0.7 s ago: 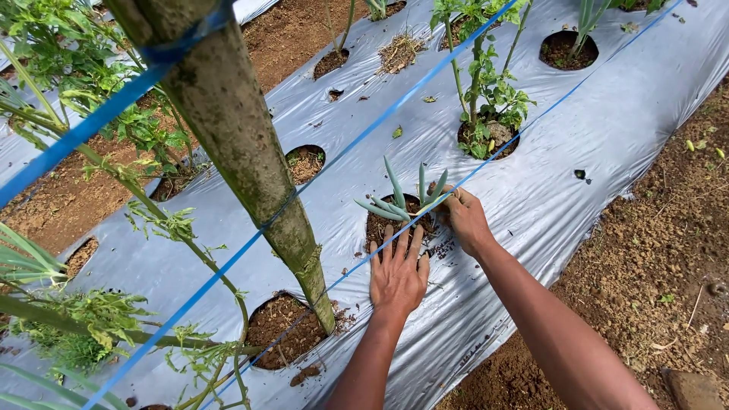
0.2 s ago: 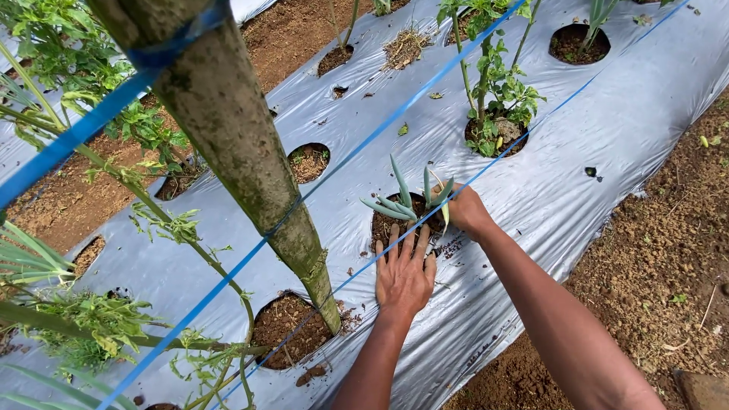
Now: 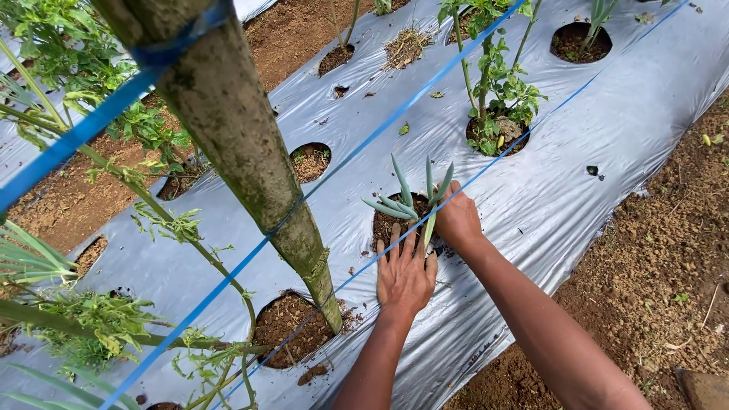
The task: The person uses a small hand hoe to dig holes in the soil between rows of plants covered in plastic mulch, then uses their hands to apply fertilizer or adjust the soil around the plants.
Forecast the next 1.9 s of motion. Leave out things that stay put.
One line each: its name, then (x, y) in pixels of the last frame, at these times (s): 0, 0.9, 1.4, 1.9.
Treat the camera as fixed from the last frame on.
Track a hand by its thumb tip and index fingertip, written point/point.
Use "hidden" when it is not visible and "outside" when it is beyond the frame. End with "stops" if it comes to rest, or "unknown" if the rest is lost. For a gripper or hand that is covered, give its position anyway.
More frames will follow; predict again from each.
pale green onion leaf piece: (429, 227) (455, 251) (462, 239) (449, 268)
left hand: (433, 256)/(427, 230) (425, 251)/(421, 232) (429, 254)/(428, 234) (441, 260)/(439, 255)
right hand: (428, 204)/(425, 202) (439, 235)/(445, 226) (446, 219)/(453, 226) (449, 253)/(456, 259)

